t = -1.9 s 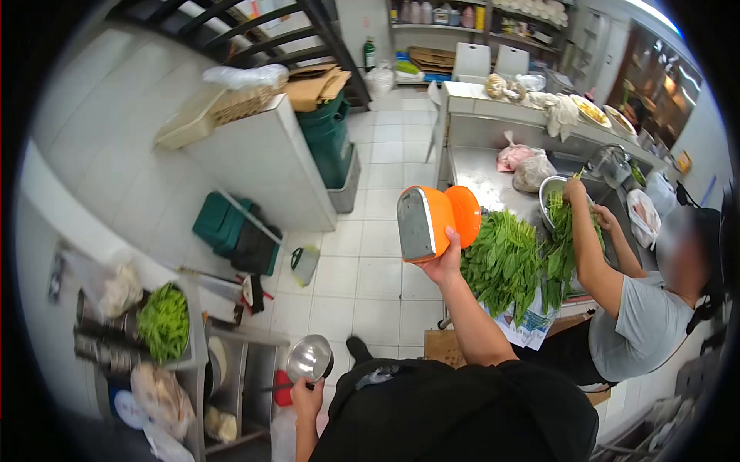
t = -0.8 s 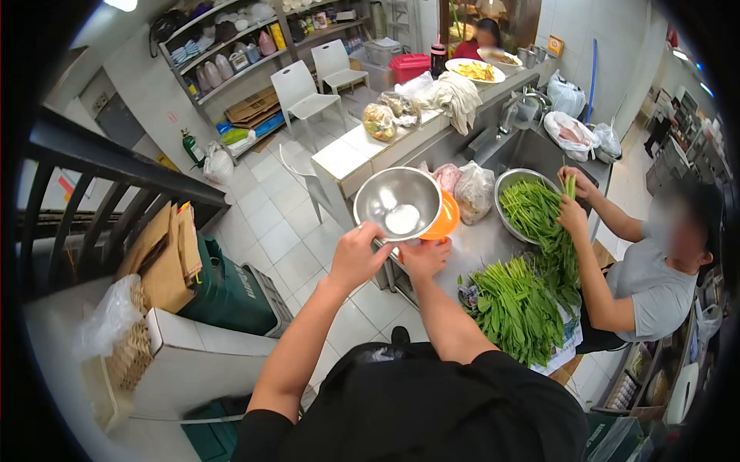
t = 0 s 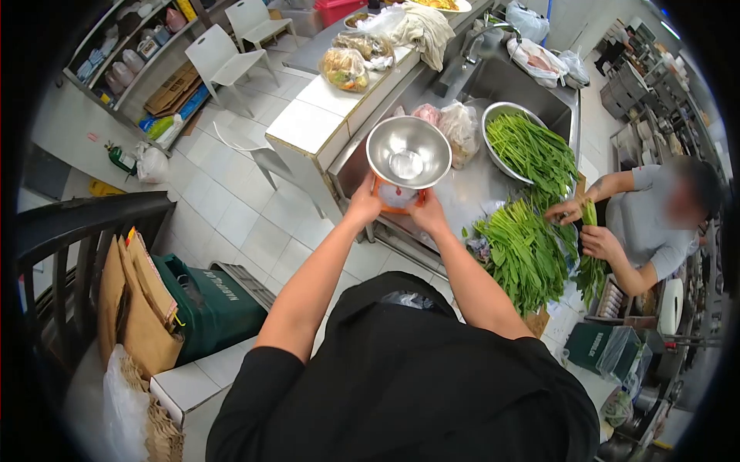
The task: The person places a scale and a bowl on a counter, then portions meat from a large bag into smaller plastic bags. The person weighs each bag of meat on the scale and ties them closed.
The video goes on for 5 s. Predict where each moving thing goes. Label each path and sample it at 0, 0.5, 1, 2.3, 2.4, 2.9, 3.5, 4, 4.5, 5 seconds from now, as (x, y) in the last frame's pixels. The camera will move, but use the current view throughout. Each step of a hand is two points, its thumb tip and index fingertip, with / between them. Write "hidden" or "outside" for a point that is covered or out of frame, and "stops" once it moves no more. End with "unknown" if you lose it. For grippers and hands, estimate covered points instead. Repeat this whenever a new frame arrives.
orange kitchen scale: (399, 195) (469, 208) (472, 201) stops
small steel bowl: (408, 152) (488, 171) (502, 171) stops
large bag of raw meat: (425, 115) (425, 115) (425, 115) (420, 123) (420, 124) (408, 162) (401, 167) (416, 191) (414, 197) (415, 183)
small clear plastic bag: hidden hidden hidden (400, 180) (407, 189) (378, 163) stops
left hand: (377, 190)/(373, 169) (440, 209)/(448, 181) (345, 278)/(354, 270) (374, 165)/(384, 144) (384, 180)/(402, 174) (403, 167)/(386, 149) (401, 169)/(385, 149) (415, 178)/(407, 162) (397, 164)/(393, 160) (398, 143)/(396, 139)
right hand: (406, 203)/(417, 171) (476, 217)/(497, 203) (445, 284)/(453, 269) (403, 136)/(418, 120) (408, 137)/(424, 115) (423, 147)/(425, 156) (408, 161)/(410, 165) (420, 163)/(417, 183) (415, 180)/(424, 196) (433, 199)/(443, 205)

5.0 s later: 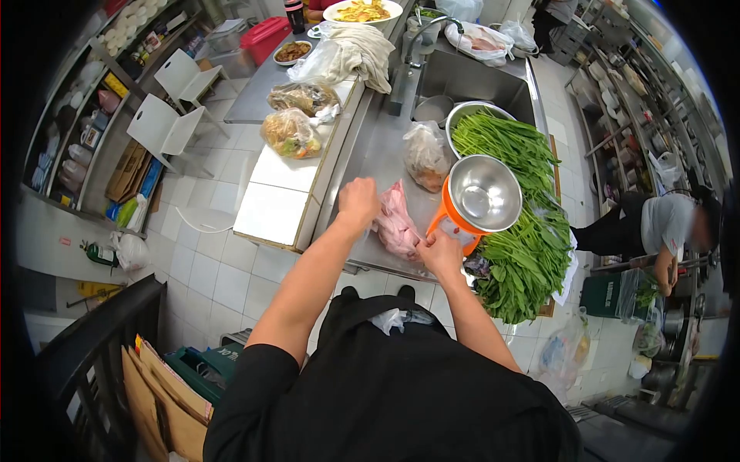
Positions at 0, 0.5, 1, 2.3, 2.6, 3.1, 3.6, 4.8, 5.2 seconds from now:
small clear plastic bag: (360, 240) (360, 240) (360, 240) (360, 240) (347, 237) (353, 247) (358, 248) (362, 255) (363, 255)
piece of raw meat: hidden hidden hidden hidden hidden (390, 269) (378, 253) hidden hidden
left hand: (370, 193)/(366, 190) (387, 196)/(374, 182) (375, 215)/(352, 193) (360, 247)/(357, 223) (360, 249)/(358, 231) (367, 245)/(362, 242) (364, 249)/(359, 243) stops
right hand: (422, 239)/(432, 242) (435, 241)/(433, 245) (395, 242)/(398, 232) (415, 214)/(420, 201) (401, 229)/(405, 208) (380, 261)/(372, 264) (376, 243)/(371, 242) (392, 223)/(395, 208) (404, 216)/(412, 212)

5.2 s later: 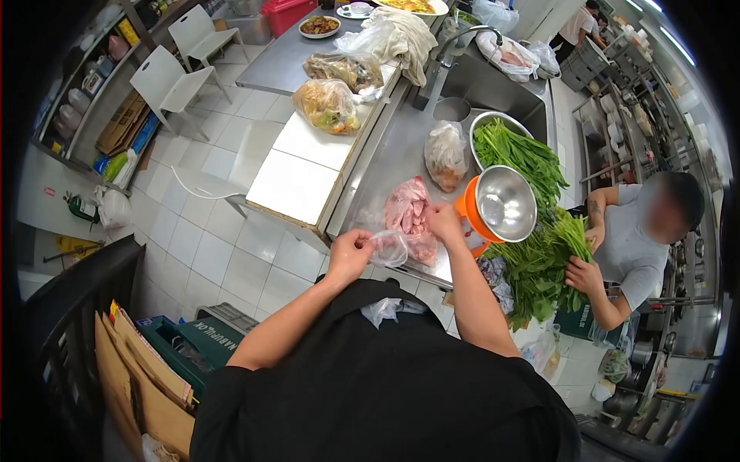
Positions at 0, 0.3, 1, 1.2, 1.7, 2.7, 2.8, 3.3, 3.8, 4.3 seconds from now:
right hand: (420, 212)/(427, 208) (415, 202)/(423, 198) (396, 200)/(402, 188) (404, 198)/(410, 186) (428, 223)/(429, 207) (400, 200)/(408, 180) (402, 206)/(408, 181) (414, 201)/(422, 197) (421, 190)/(430, 189) (399, 241)/(393, 241)

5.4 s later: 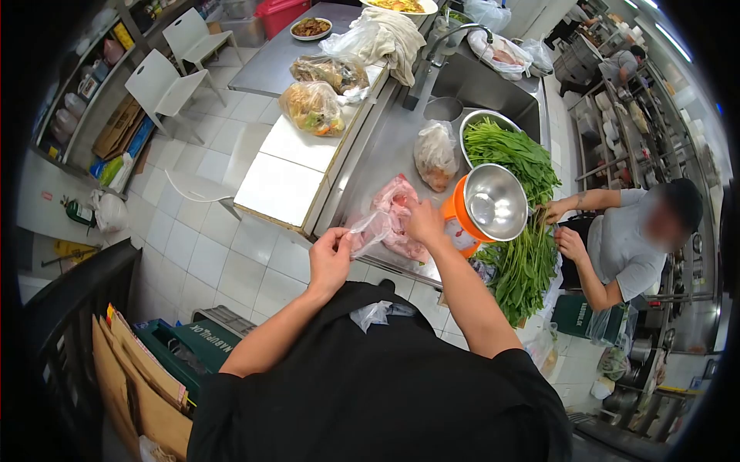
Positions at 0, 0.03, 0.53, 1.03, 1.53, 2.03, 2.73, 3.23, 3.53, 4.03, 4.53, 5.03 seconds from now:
small clear plastic bag: (369, 232) (367, 232) (359, 233) (357, 231) (358, 232) (355, 230) (361, 235) (374, 217) (500, 176) (519, 210) (513, 219) (503, 205)
left hand: (349, 231)/(352, 231) (347, 231)/(349, 231) (341, 236)/(343, 236) (339, 235)/(341, 234) (341, 234)/(342, 234) (337, 234)/(339, 233) (349, 225)/(350, 228) (361, 185)/(361, 189) (521, 123)/(503, 123) (530, 167)/(523, 169) (483, 221)/(473, 208) (338, 303)/(339, 300)
right hand: (407, 215)/(410, 198) (408, 213)/(410, 197) (395, 207)/(403, 195) (404, 210)/(399, 200) (402, 207)/(402, 192) (409, 188)/(411, 181) (373, 220)/(361, 224) (395, 218)/(390, 217) (519, 185)/(518, 187) (536, 210)/(536, 211) (539, 225)/(535, 212) (530, 183)/(529, 179)

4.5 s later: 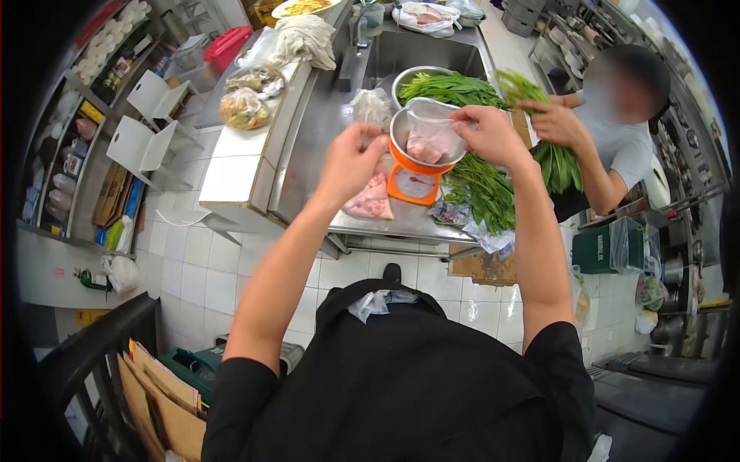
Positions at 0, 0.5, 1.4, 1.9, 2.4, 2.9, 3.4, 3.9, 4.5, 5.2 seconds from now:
small clear plastic bag: (429, 131) (429, 128) (315, 194) (318, 189) (312, 179) (412, 93) (431, 124) (433, 124) (434, 125) (426, 94)
left hand: (386, 135)/(379, 132) (303, 267)/(305, 266) (299, 168)/(298, 172) (303, 177)/(305, 186) (299, 152)/(305, 163) (413, 13)/(415, 37) (435, 87)/(428, 98) (438, 93)/(429, 97) (439, 93)/(421, 88) (420, 46)/(424, 59)
right hand: (457, 125)/(452, 117) (442, 96)/(444, 96) (321, 158)/(314, 150) (354, 159)/(351, 162) (317, 181)/(319, 153) (422, 84)/(417, 69) (438, 129)/(456, 99) (444, 141)/(468, 100) (447, 141)/(472, 99) (446, 109)/(470, 76)

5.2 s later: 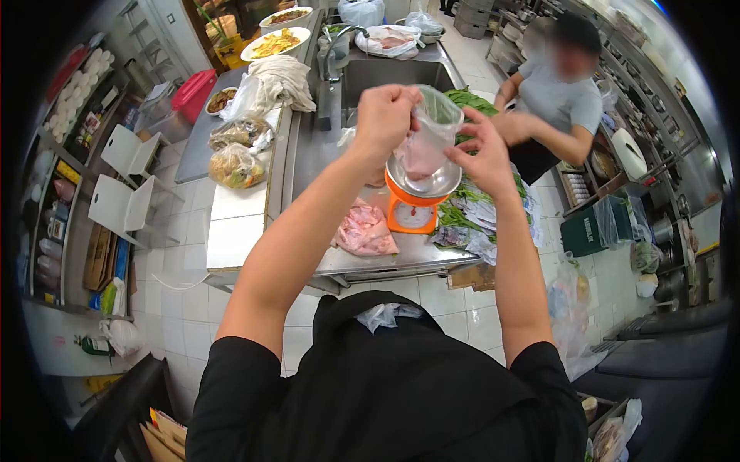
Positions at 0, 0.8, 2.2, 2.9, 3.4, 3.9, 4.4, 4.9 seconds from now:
small clear plastic bag: (427, 136) (335, 255) (420, 162) (418, 157) (419, 152) (362, 185) (338, 234) (361, 235)
left hand: (418, 91)/(422, 102) (313, 241)/(317, 242) (330, 214)/(331, 204) (336, 216)/(339, 211) (374, 199)/(361, 177) (365, 157)/(371, 171) (348, 195)/(345, 219) (345, 218)/(344, 203)
right hand: (445, 147)/(462, 111) (367, 213)/(365, 203) (421, 150)/(420, 155) (418, 177)/(430, 136) (421, 137)/(421, 139) (306, 110)/(327, 113) (343, 176)/(341, 173) (373, 215)/(382, 232)

